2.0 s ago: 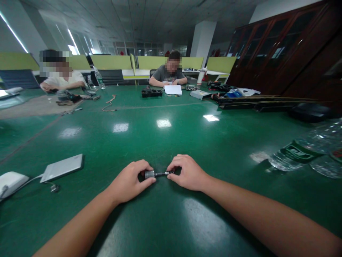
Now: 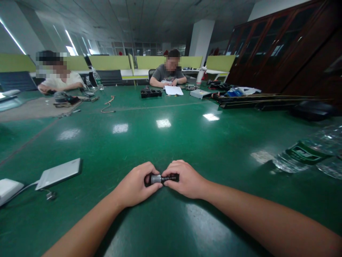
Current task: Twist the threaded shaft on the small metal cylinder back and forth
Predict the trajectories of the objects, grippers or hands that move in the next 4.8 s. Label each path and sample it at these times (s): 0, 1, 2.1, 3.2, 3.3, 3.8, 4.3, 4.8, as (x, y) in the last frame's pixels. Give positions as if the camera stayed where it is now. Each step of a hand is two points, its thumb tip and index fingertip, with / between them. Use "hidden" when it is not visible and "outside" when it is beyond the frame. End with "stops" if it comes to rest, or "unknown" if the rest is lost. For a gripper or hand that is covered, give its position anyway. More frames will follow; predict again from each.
silver and black cylinder with shaft: (156, 179) (157, 179) (155, 179) (152, 178) (152, 177) (151, 175) stops
small black tube: (172, 178) (174, 179) (175, 177) (175, 175) (176, 175) (178, 174) stops
left hand: (160, 184)/(159, 180) (160, 185)/(159, 180) (159, 185)/(158, 180) (157, 183)/(156, 178) (156, 182)/(156, 177) (153, 180)/(154, 175) stops
right hand: (166, 184)/(162, 180) (168, 184)/(164, 180) (169, 183)/(168, 180) (171, 180)/(170, 178) (171, 180)/(170, 178) (172, 178)/(172, 177) (170, 175)/(169, 173) (170, 176)/(169, 173)

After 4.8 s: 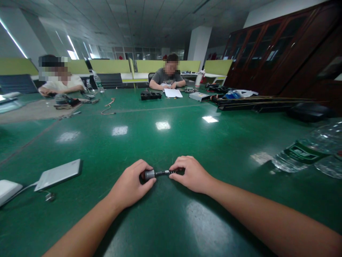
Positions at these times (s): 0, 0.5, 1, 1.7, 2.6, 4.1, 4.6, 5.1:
silver and black cylinder with shaft: (150, 174) (157, 180) (158, 181) (158, 182) (156, 181) (153, 178) (148, 173) (151, 176)
small black tube: (177, 171) (176, 176) (175, 179) (175, 179) (175, 178) (177, 175) (176, 173) (177, 171)
left hand: (153, 179)/(153, 175) (161, 186)/(161, 179) (163, 187)/(162, 181) (163, 188)/(162, 182) (161, 187)/(160, 181) (157, 181)/(157, 178) (153, 177)/(152, 174) (155, 181)/(154, 176)
right hand: (171, 176)/(170, 173) (167, 184)/(165, 179) (167, 185)/(164, 180) (170, 186)/(166, 182) (169, 184)/(168, 180) (171, 179)/(170, 177) (172, 178)/(171, 176) (171, 175)/(169, 173)

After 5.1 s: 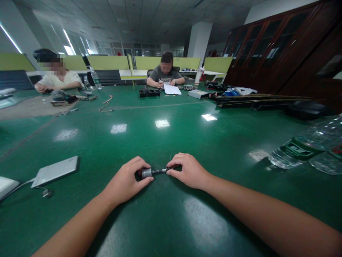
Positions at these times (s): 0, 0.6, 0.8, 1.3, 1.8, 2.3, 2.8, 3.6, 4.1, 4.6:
silver and black cylinder with shaft: (148, 173) (154, 176) (155, 177) (156, 179) (154, 178) (154, 178) (154, 178) (152, 176) (151, 175) (149, 174)
small black tube: (174, 168) (173, 171) (173, 173) (172, 176) (172, 176) (172, 175) (172, 175) (173, 174) stops
left hand: (152, 178)/(151, 172) (158, 182)/(158, 176) (159, 182)/(159, 177) (160, 184)/(160, 179) (159, 184)/(158, 178) (159, 183)/(158, 178) (159, 183)/(158, 178) (156, 181)/(156, 177) (155, 180)/(155, 175) (153, 178)/(153, 174)
right hand: (168, 172)/(166, 170) (166, 178)/(163, 171) (165, 180)/(162, 174) (164, 183)/(161, 179) (165, 182)/(161, 179) (165, 182)/(161, 179) (165, 181)/(162, 179) (166, 180)/(165, 176) stops

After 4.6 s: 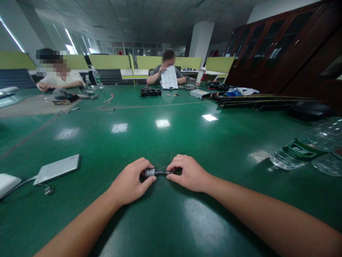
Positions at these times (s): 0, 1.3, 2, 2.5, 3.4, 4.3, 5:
silver and black cylinder with shaft: (150, 173) (145, 167) (154, 173) stops
left hand: (154, 177)/(154, 172) (149, 171)/(149, 169) (158, 178)/(159, 173) (161, 180)/(161, 175) (161, 180)/(161, 175) stops

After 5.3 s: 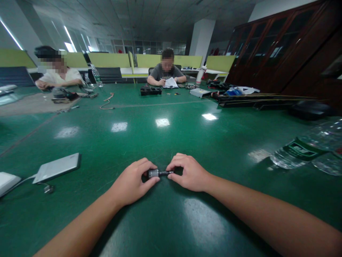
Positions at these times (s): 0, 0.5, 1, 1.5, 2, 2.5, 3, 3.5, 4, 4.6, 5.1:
silver and black cylinder with shaft: (153, 173) (152, 172) (150, 170) (147, 168) (155, 173) stops
left hand: (157, 178)/(158, 173) (156, 177)/(157, 172) (153, 175)/(155, 170) (151, 173)/(151, 168) (159, 177)/(160, 173) (161, 179)/(160, 174) stops

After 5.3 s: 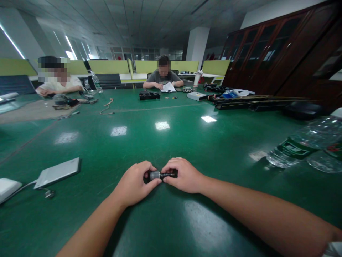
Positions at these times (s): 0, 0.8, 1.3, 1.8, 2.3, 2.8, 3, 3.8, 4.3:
silver and black cylinder with shaft: (154, 175) (151, 174) (150, 173) (149, 172) (148, 171) (146, 170) (145, 169) (153, 175) (153, 177)
left hand: (158, 180)/(155, 176) (155, 179)/(152, 174) (153, 178)/(151, 173) (153, 177)/(150, 173) (152, 176)/(149, 172) (150, 174)/(147, 170) (150, 173)/(147, 170) (157, 180)/(156, 175) (158, 181)/(157, 176)
right hand: (165, 180)/(162, 177) (165, 178)/(162, 175) (165, 178)/(163, 175) (165, 176)/(164, 174) (166, 174)/(165, 172) (168, 173)/(166, 171) (168, 172)/(165, 170) (164, 179)/(159, 173) (162, 182)/(159, 177)

